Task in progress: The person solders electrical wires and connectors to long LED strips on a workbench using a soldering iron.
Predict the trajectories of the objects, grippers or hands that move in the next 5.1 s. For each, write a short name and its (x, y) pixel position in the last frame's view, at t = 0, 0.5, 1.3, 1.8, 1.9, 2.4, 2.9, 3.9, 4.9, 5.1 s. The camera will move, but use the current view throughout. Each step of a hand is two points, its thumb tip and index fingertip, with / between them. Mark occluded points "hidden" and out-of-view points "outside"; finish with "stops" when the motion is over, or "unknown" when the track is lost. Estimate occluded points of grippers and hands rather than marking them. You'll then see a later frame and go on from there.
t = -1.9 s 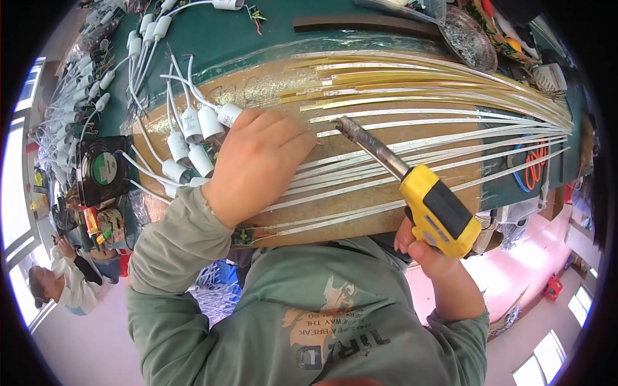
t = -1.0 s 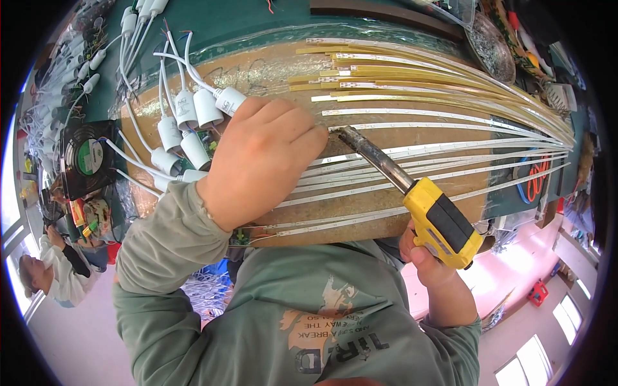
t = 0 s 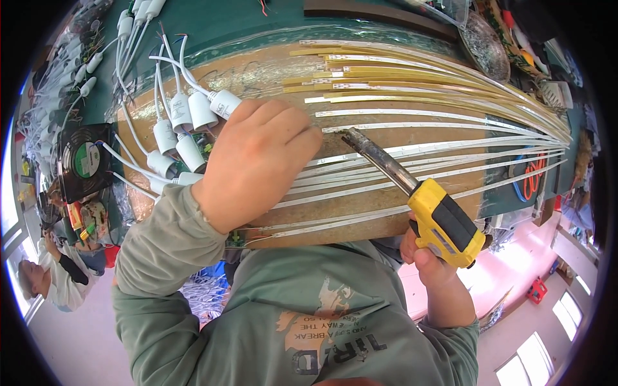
yellow soldering gun: (432, 207) (425, 203) (425, 204) (421, 201) (422, 201) (435, 205) (433, 204) (433, 204) (466, 194) (540, 183)
right hand: (411, 258)/(414, 207) (403, 252)/(408, 208) (402, 253)/(406, 212) (399, 250)/(403, 219) (399, 252)/(404, 216) (415, 254)/(418, 206) (413, 251)/(416, 207) (410, 249)/(410, 222) (443, 240)/(440, 191) (504, 195)/(506, 160)

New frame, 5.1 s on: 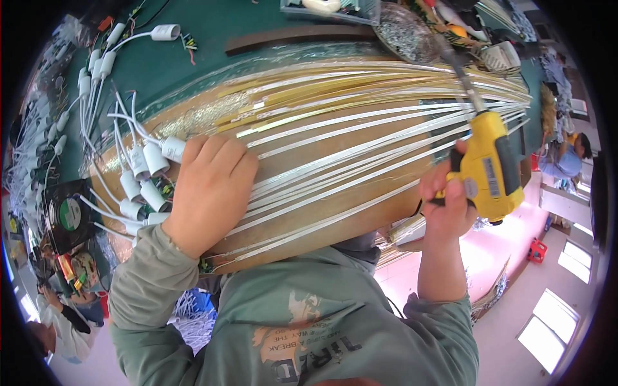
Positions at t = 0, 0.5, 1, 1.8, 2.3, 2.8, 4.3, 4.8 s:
yellow soldering gun: (488, 150) (450, 141) (420, 171) (421, 189) (412, 191) (410, 197) (366, 195) (363, 191)
white lamp socket with driver board: (175, 149) (177, 149) (176, 149) (162, 193) (156, 221) (156, 221) hidden hidden
white lamp socket with driver board: (166, 33) (166, 33) (166, 33) (166, 33) (166, 33) hidden (168, 122) (169, 123)
long white LED strip: (386, 122) (386, 122) (386, 122) (366, 140) (349, 149) stops
left hand: (246, 176)/(251, 167) (240, 176)/(252, 162) (242, 176)/(252, 162) (187, 218)/(198, 190) (144, 115)/(149, 87) (194, 75)/(195, 69) (235, 156)/(240, 148) (233, 157)/(239, 149)
right hand: (448, 174)/(448, 139) (439, 186)/(412, 145) (401, 224)/(380, 169) (397, 238)/(384, 176) (388, 240)/(381, 181) (386, 242)/(378, 179) (351, 253)/(351, 203) (351, 250)/(349, 208)

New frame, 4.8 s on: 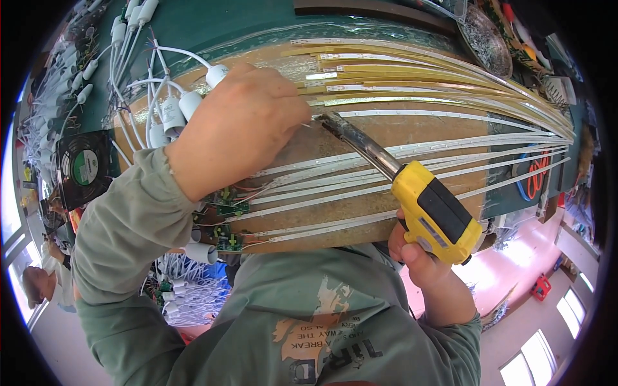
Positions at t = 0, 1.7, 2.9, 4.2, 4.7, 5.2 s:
yellow soldering gun: (420, 193) (424, 194) (419, 191) (516, 173) (424, 191) (426, 189)
right hand: (397, 253)/(400, 207) (402, 250)/(404, 200) (396, 248)/(400, 208) (486, 212)/(483, 172) (403, 245)/(417, 198) (405, 239)/(411, 209)

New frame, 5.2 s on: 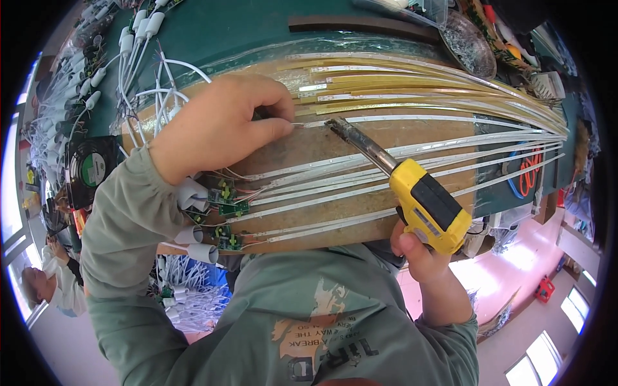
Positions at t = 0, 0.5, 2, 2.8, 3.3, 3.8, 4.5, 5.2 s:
yellow soldering gun: (415, 189) (419, 193) (419, 190) (470, 186) (470, 197) (470, 200) (467, 213) (472, 204)
white lamp socket with driver board: (219, 91) (219, 92) (219, 93) (219, 93) (219, 93) hidden hidden (185, 180)
long white LED strip: (436, 118) (436, 118) (436, 118) (436, 118) (436, 118) (438, 117) (406, 143) (406, 143)
left hand: (278, 132)/(280, 118) (294, 125)/(289, 121) (291, 126)/(290, 122) (293, 127)/(290, 121) (293, 126)/(290, 121) (258, 128)/(269, 110) (228, 226)/(243, 205) (176, 211)/(149, 172)
right hand: (396, 238)/(401, 209) (400, 241)/(404, 197) (398, 245)/(397, 198) (444, 234)/(437, 178) (438, 243)/(435, 183) (439, 245)/(437, 183) (436, 255)/(439, 192) (445, 243)/(444, 184)

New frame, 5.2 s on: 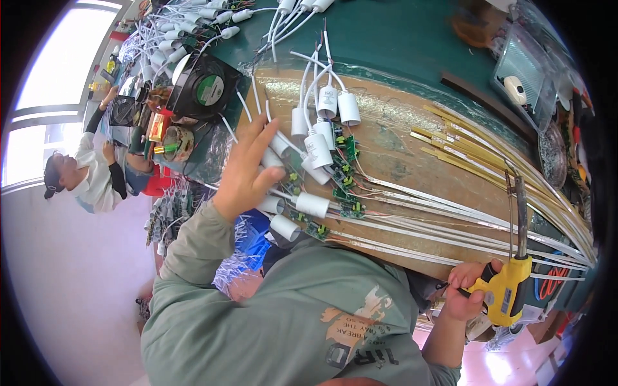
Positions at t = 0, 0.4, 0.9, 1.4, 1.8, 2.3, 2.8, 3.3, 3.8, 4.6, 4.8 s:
yellow soldering gun: (509, 278) (510, 281) (506, 278) (514, 281) (512, 279) (513, 286) (513, 284) (512, 281) (512, 283) (520, 262) (520, 261)
white lamp socket with driver board: (316, 170) (321, 194) (326, 195) (333, 195) stops
white lamp socket with driver board: (285, 228) hidden hidden hidden hidden (247, 244) hidden hidden hidden hidden hidden
long white LED strip: (435, 260) (435, 260) (435, 260) (435, 260) (429, 266) (440, 266) (467, 239) stops
left hand: (284, 170)/(275, 124) (295, 182)/(283, 137) (431, 179)/(444, 163) (285, 263)/(291, 247) (320, 245)/(324, 234) (267, 258)/(286, 231) (400, 141)/(408, 120) (446, 184)/(471, 162) (448, 167)/(466, 151) (458, 171)/(468, 161) (466, 142)/(471, 137)
right hand: (479, 298)/(496, 255) (479, 299)/(495, 255) (473, 302)/(491, 255) (480, 303)/(497, 254) (482, 298)/(500, 253) (481, 303)/(499, 259) (479, 301)/(501, 256) (475, 295)/(498, 256) (476, 297)/(498, 258) (486, 277)/(505, 238) (487, 277)/(504, 238)

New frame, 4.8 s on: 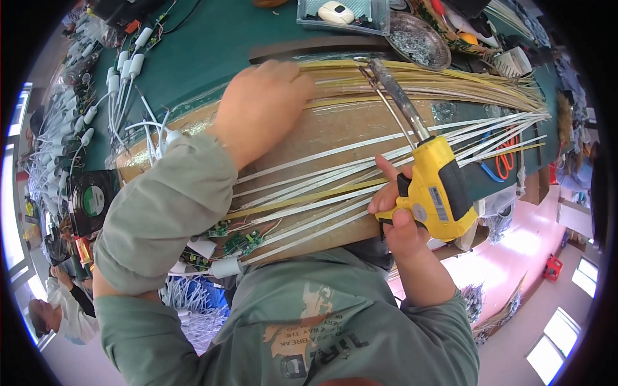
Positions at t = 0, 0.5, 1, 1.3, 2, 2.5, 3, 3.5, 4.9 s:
long white LED strip: hidden (408, 114) (402, 114) (384, 120) stops
left hand: (301, 101)/(305, 92) (285, 162)/(298, 138) (298, 143)/(297, 137) (301, 139)/(296, 131) (272, 130)/(270, 121) (259, 114)/(256, 106) (259, 144)/(256, 135) (289, 137)/(287, 128) (291, 160)/(280, 150)

